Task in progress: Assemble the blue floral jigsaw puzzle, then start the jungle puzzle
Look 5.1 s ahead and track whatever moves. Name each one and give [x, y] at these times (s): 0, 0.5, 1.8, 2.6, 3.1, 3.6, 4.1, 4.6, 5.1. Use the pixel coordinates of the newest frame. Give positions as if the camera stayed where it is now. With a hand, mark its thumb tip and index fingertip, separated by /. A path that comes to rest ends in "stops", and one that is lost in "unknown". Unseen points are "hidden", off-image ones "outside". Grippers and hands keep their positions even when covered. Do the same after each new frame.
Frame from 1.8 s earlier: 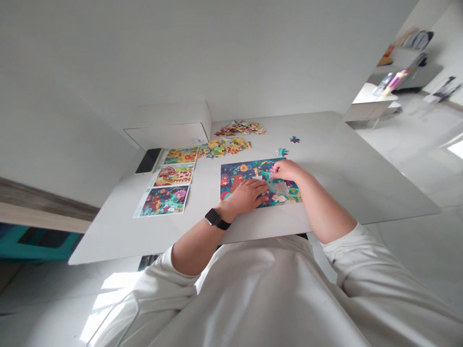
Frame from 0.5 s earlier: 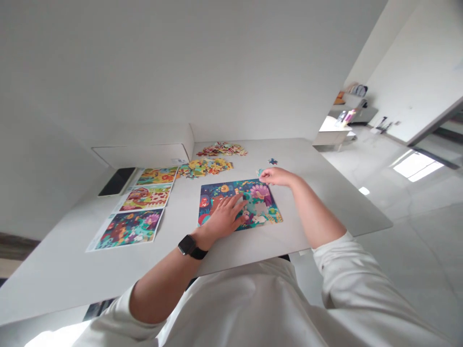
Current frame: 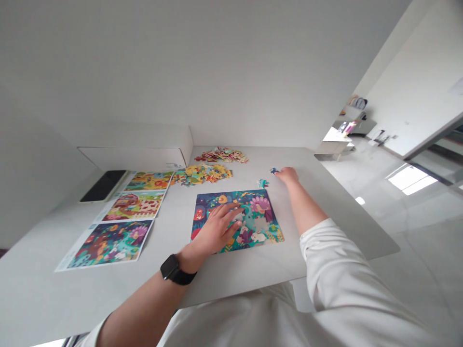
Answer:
dark blue puzzle piece: [274, 171] [270, 168] [234, 211] [232, 207] [236, 203] [237, 207] [237, 210] stops
left hand: [239, 222]/[244, 211] [236, 220]/[242, 211] [231, 212]/[227, 211] [229, 210]/[223, 209] [229, 211]/[223, 208] [226, 214]/[225, 211] [230, 225]/[235, 218] [232, 227]/[236, 221] [233, 230]/[237, 222]
right hand: [276, 174]/[279, 175] [269, 171]/[273, 169] [236, 208]/[239, 204] [236, 209]/[237, 202] [241, 204]/[244, 201] [241, 209]/[242, 206] [241, 211]/[241, 209] stops

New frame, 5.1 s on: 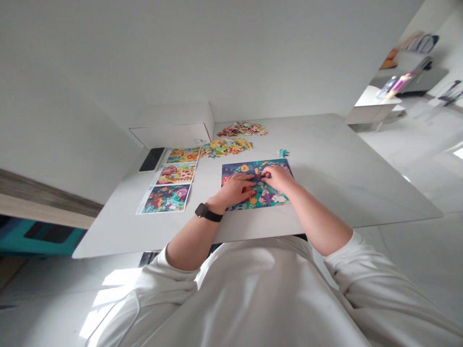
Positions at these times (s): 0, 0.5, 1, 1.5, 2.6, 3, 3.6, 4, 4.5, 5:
teal puzzle piece: [284, 153] [284, 153] [284, 153] [284, 153] [284, 152] [285, 152] [285, 134] [261, 165] [263, 165] [257, 170]
left hand: [255, 193]/[257, 187] [255, 194]/[258, 187] [258, 196]/[262, 183] [259, 192]/[262, 183] [257, 188]/[260, 186] [255, 181]/[259, 185] [251, 178]/[255, 179] [249, 176]/[245, 180] [248, 172]/[241, 182] [249, 175]/[246, 168]
right hand: [262, 180]/[261, 178] [263, 180]/[264, 178] [264, 179]/[266, 178] [262, 180]/[265, 177] [285, 156]/[285, 150] [286, 157]/[284, 152] [288, 134]/[292, 132] [265, 164]/[268, 163] [266, 165]/[271, 163] [259, 173]/[264, 170]

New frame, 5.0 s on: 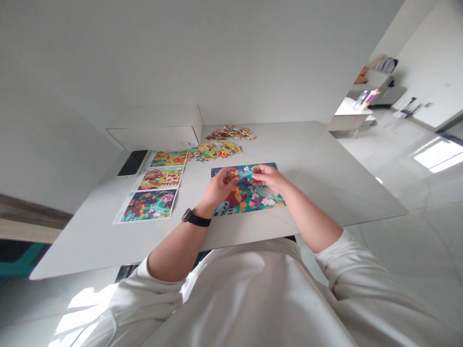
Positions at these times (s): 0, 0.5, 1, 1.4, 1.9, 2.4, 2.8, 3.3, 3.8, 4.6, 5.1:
teal puzzle piece: [247, 174] [247, 187] [249, 181] [258, 176] [270, 186] [270, 188] [269, 189] [269, 189] [270, 189] hidden hidden
left hand: [239, 179]/[236, 172] [245, 186]/[243, 182] [244, 184]/[241, 186] [247, 190]/[241, 194] [260, 203]/[264, 193] [260, 205]/[264, 193] [261, 204]/[264, 194] [262, 203]/[264, 194] [261, 203]/[265, 193] [258, 189]/[264, 178] [219, 191]/[223, 180]
right hand: [249, 177]/[253, 174] [246, 183]/[247, 179] [247, 181]/[248, 177] [256, 175]/[258, 171] [267, 185]/[269, 181] [266, 188]/[270, 184] [267, 189]/[269, 185] [268, 190]/[269, 186] [269, 191]/[273, 187] [270, 183]/[273, 186] [271, 188]/[272, 188]

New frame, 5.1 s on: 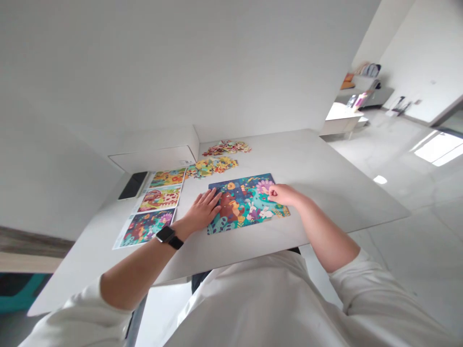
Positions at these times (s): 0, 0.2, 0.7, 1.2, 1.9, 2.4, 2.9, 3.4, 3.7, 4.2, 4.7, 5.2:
blue floral jigsaw puzzle: [246, 202] [246, 202] [249, 200] [277, 179] [282, 151] [281, 145] stops
pile of yellow jungle puzzle pieces: [211, 167] [211, 167] [211, 167] [211, 167] [211, 167] [211, 167] [211, 167] [211, 167] [204, 169] [204, 171] [220, 168] [228, 166]
left hand: [218, 206]/[221, 194] [210, 226]/[214, 207] [211, 229]/[217, 210] [249, 201]/[252, 188] [264, 168]/[265, 162] [263, 159]/[263, 153] [264, 164]/[266, 156] [216, 167]/[215, 156] [199, 182]/[194, 166] [203, 180]/[199, 168] [218, 180]/[213, 163] [229, 176]/[226, 160]
right hand: [270, 199]/[271, 198] [273, 204]/[270, 197] [285, 216]/[276, 196] [309, 190]/[304, 183] [310, 159]/[310, 156] [307, 152]/[308, 150] [310, 151]/[307, 149] [254, 154]/[251, 152] [218, 174]/[213, 158] [211, 180]/[206, 165] [235, 174]/[228, 166] [245, 171]/[241, 162]

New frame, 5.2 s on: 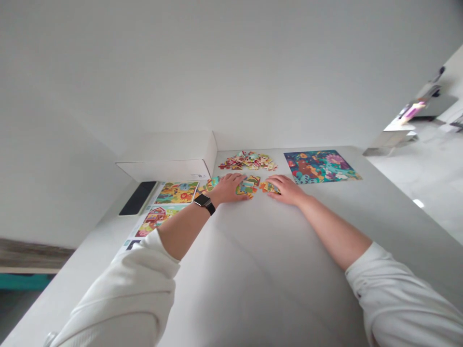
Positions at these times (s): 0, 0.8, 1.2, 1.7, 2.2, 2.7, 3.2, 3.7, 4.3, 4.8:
orange and green puzzle piece: hidden hidden hidden hidden hidden hidden hidden [202, 200] [233, 194] [253, 210]
left hand: [248, 197]/[246, 177] [259, 195]/[257, 178] [261, 193]/[259, 178] [267, 188]/[265, 177] [228, 197]/[216, 179] [217, 194]/[207, 181] [204, 197]/[202, 182] [203, 196]/[201, 189] [232, 189]/[226, 184] [242, 204]/[237, 200]
right hand: [268, 194]/[264, 182] [269, 195]/[268, 177] [267, 191]/[261, 177] [280, 192]/[276, 179] [279, 191]/[275, 179] [282, 196]/[278, 183] [283, 197]/[278, 185] [283, 196]/[279, 186] [274, 197]/[271, 189] [256, 212]/[260, 216]

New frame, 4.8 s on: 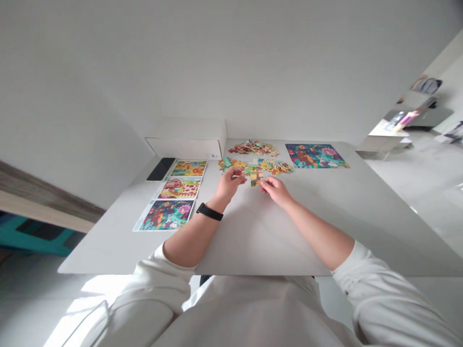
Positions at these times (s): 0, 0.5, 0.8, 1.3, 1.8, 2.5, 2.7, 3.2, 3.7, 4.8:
orange and green puzzle piece: [256, 180] [252, 183] [249, 190] [231, 203] [242, 204] stops
left hand: [248, 175]/[243, 173] [252, 178]/[246, 183] [248, 188]/[242, 188] [228, 200]/[225, 199] [240, 200]/[237, 200] [237, 207]/[237, 202] [237, 207]/[237, 202] [225, 178]/[224, 187] [231, 186]/[228, 188] [222, 165]/[218, 161]
right hand: [259, 182]/[261, 187] [255, 188]/[259, 194] [254, 192]/[257, 199] [253, 196]/[254, 199] [249, 210]/[245, 203] [249, 208]/[245, 207] [249, 207]/[246, 208] [268, 184]/[264, 184] [287, 154]/[284, 151] [251, 177]/[248, 168]

